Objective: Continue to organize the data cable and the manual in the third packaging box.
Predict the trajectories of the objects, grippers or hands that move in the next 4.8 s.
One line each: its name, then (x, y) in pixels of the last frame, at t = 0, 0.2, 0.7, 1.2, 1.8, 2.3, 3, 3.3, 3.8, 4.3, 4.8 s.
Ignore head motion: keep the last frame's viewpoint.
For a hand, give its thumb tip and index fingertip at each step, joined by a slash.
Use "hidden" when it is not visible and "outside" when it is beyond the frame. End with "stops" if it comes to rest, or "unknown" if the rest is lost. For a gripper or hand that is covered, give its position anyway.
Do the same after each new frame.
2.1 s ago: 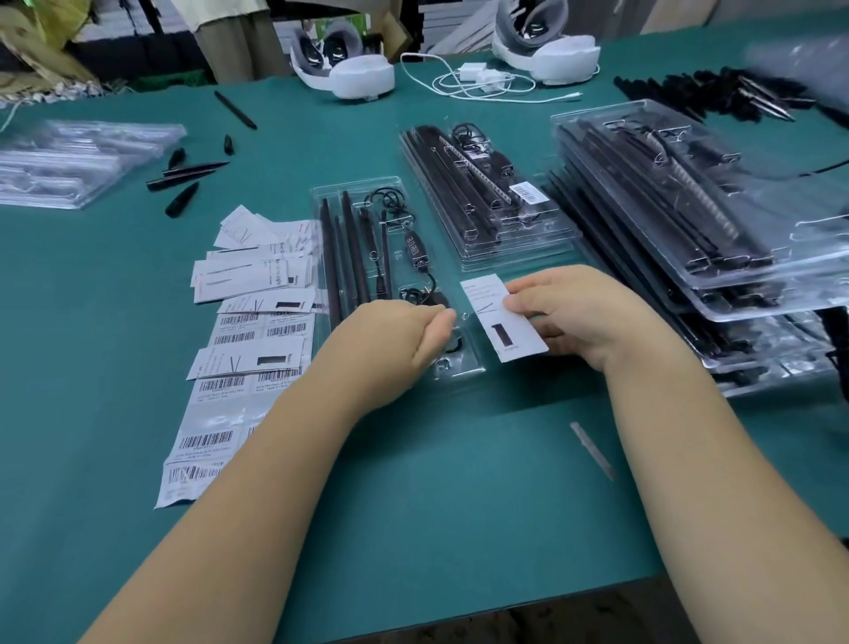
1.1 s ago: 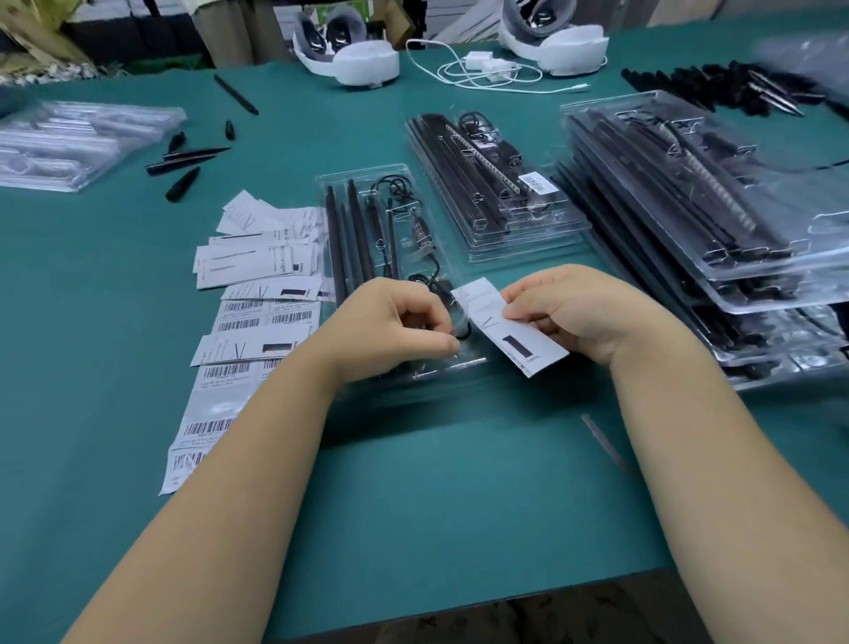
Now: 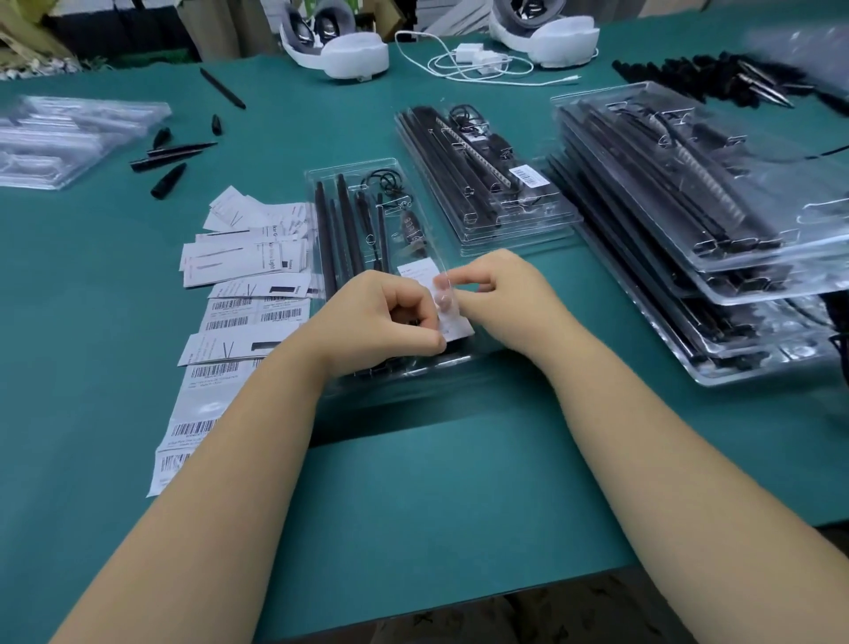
clear blister pack with black rods and coiled cable: (387, 270) (386, 268) (386, 267) (390, 263) (390, 265) (390, 266) (386, 266) (385, 268) (388, 256) (387, 258) (386, 245)
folded white paper manual: (435, 297) (434, 292) (432, 291) (436, 291) (437, 293) (431, 291) (430, 295) (430, 293) (429, 276) (429, 282) (431, 260)
left hand: (437, 345)/(425, 347) (439, 345)/(427, 347) (440, 350)/(424, 350) (480, 383)/(451, 355) (452, 338)/(421, 269) (449, 325)/(425, 271) (453, 330)/(430, 270) (442, 347)/(429, 270) (440, 304)/(423, 262) (422, 285)/(406, 273) (406, 264)/(404, 262)
right hand: (434, 290)/(430, 278) (430, 329)/(421, 277) (452, 290)/(431, 274) (462, 302)/(467, 307) (468, 286)/(474, 307) (487, 259)/(447, 291) (465, 313)/(481, 344) (455, 321)/(480, 350) (452, 309)/(461, 333) (416, 331)/(440, 360) (433, 310)/(446, 331)

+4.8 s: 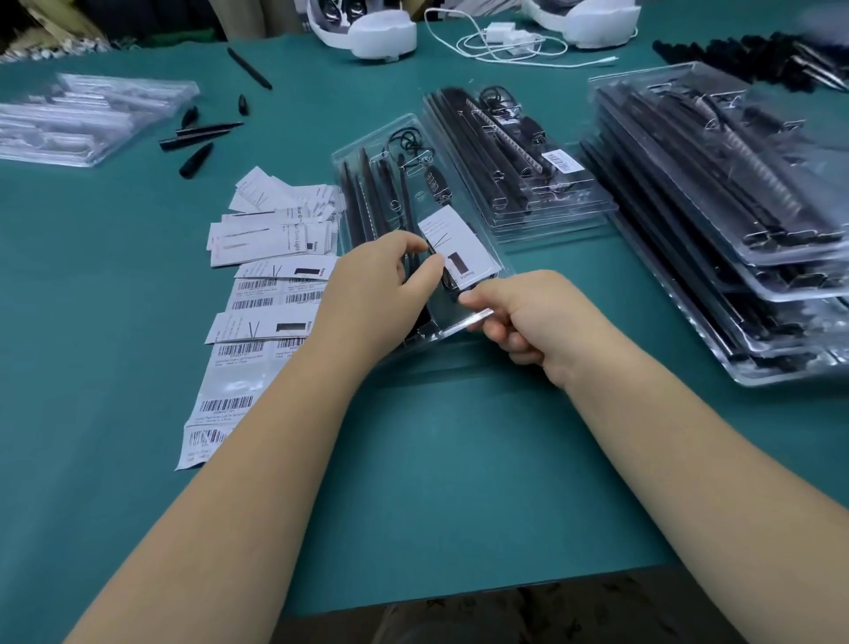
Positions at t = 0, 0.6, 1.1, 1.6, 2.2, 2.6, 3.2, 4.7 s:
clear blister pack with black rods and coiled cable: (414, 228) (406, 224) (388, 277) (439, 324) (458, 351) (462, 347) stops
folded white paper manual: (460, 246) (439, 216) (353, 280) (396, 350) (404, 425) stops
sheet of barcode labels: (245, 367) (245, 367) (245, 367) (245, 367) (245, 367) (245, 367) (256, 376) (280, 383)
left hand: (434, 249)/(431, 247) (346, 151)/(402, 199) (338, 227)/(354, 217) (372, 247)/(355, 296) (304, 300)/(247, 307) (303, 310)/(271, 301) (301, 364)/(303, 332) (340, 352)/(329, 344)
right hand: (460, 297)/(473, 319) (461, 264)/(483, 271) (436, 270)/(440, 247) (468, 290)/(489, 274) (487, 283)/(515, 301) stops

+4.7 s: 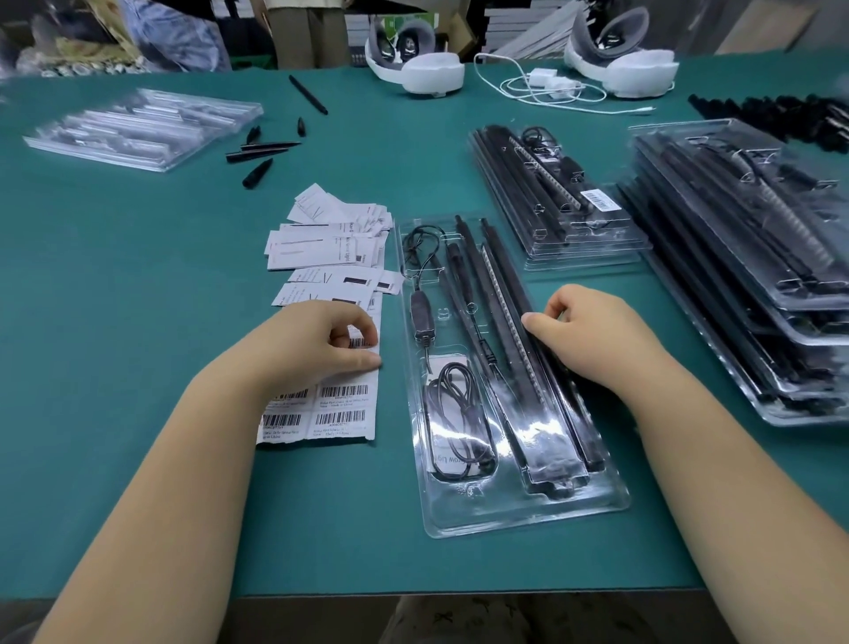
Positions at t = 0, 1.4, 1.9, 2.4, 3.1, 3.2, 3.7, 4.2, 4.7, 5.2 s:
clear blister pack with black rods and coiled cable: (495, 361) (494, 363) (494, 363) (494, 363) (494, 363) (494, 363) (494, 363) (491, 370) (490, 389) (495, 389)
folded white paper manual: (458, 414) (458, 414) (458, 414) (458, 414) (458, 414) (458, 414) (458, 414) (473, 419) (457, 442) (459, 442)
small barcode sticker: (354, 344) hidden (346, 343) (342, 286) (436, 278) (444, 268) (478, 239) (452, 237) (452, 273) (428, 212)
sheet of barcode labels: (332, 378) (338, 368) (330, 369) (333, 364) (301, 354) stops
left hand: (382, 357)/(373, 348) (384, 322)/(376, 338) (378, 317)/(370, 332) (332, 258)/(326, 268) (432, 297)/(437, 299) (433, 297)/(433, 303) (423, 332)/(419, 331) (408, 259)/(387, 281) (423, 254)/(396, 258) (404, 246)/(414, 252)
right hand: (523, 309)/(547, 324) (423, 366)/(381, 329) (382, 398)/(356, 391) (382, 399)/(364, 394) (439, 293)/(446, 304) (447, 283)/(454, 289) (480, 272)/(480, 259) (448, 349)/(456, 233) (460, 298)/(451, 281) (433, 223)/(439, 245)

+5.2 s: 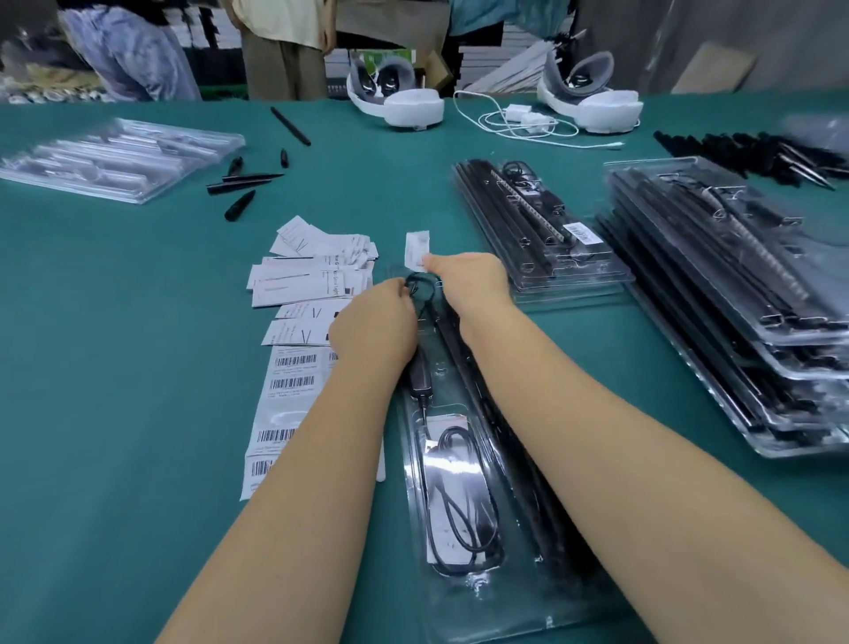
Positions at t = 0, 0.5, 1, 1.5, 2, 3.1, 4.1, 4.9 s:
small barcode sticker: (417, 250) (418, 268) (409, 278) (410, 279) hidden (414, 288) stops
left hand: (393, 281)/(402, 286) (387, 286)/(407, 286) (396, 283)/(404, 291) (399, 284)/(401, 288) (398, 281)/(392, 281) (392, 281)/(399, 271) (410, 277)/(415, 265) (392, 309)/(359, 338)
right hand: (422, 259)/(429, 281) (432, 270)/(440, 300) (426, 273)/(425, 309) (418, 275)/(422, 298) (410, 287)/(402, 271) (663, 237)/(660, 228) (511, 327)/(515, 323) (512, 327)/(526, 342)

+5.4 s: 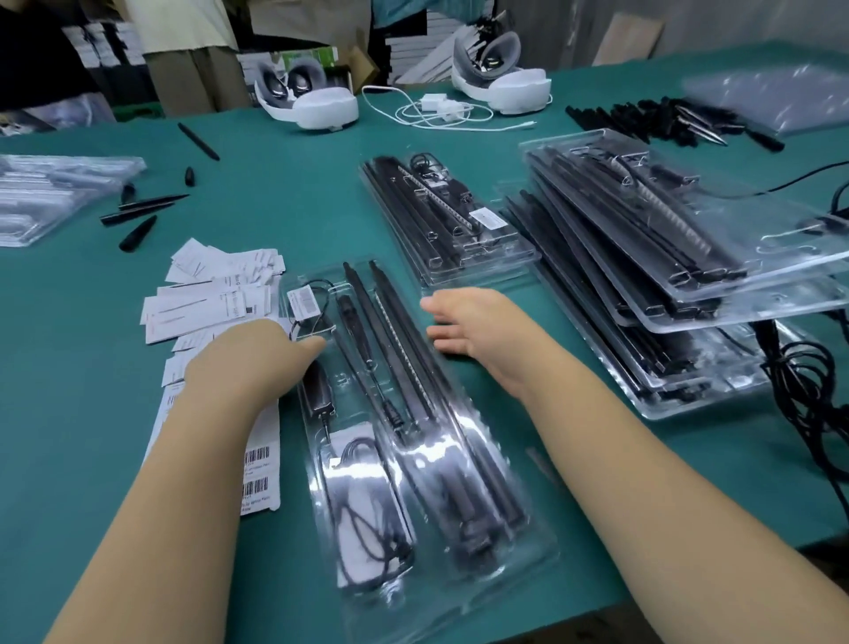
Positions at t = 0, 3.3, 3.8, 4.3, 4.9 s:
clear blister pack with black rods and coiled cable: (401, 428) (318, 294) (319, 260) (300, 353) (404, 231)
folded white paper manual: (365, 505) (174, 264) (163, 239) (180, 254) hidden
small barcode sticker: (304, 303) (460, 200) (433, 187) (413, 295) (462, 240)
right hand: (415, 304)/(419, 306) (501, 248)/(488, 259) (593, 233)/(441, 244) (478, 310)/(387, 336) (488, 283)/(444, 273)

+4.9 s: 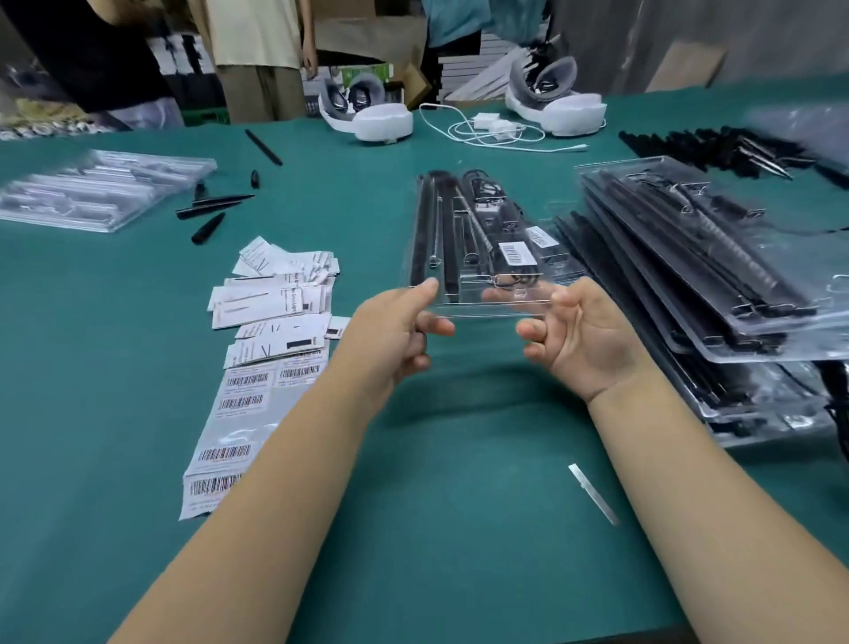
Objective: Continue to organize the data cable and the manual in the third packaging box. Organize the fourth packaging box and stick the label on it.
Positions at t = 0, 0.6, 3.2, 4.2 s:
clear blister pack with black rods and coiled cable: (475, 242) (487, 214) stops
small barcode sticker: (517, 254) (540, 226) stops
clear blister pack with black rods: (712, 242) (712, 242) (599, 191) (381, 257)
black USB cable: hidden hidden (774, 235) (525, 296)
left hand: (434, 283)/(437, 299) (480, 311)/(482, 287) (510, 289)/(536, 249) (309, 315)/(319, 284)
right hand: (541, 297)/(497, 284) (534, 288)/(594, 267) (532, 301)/(522, 303) (509, 306)/(499, 252)

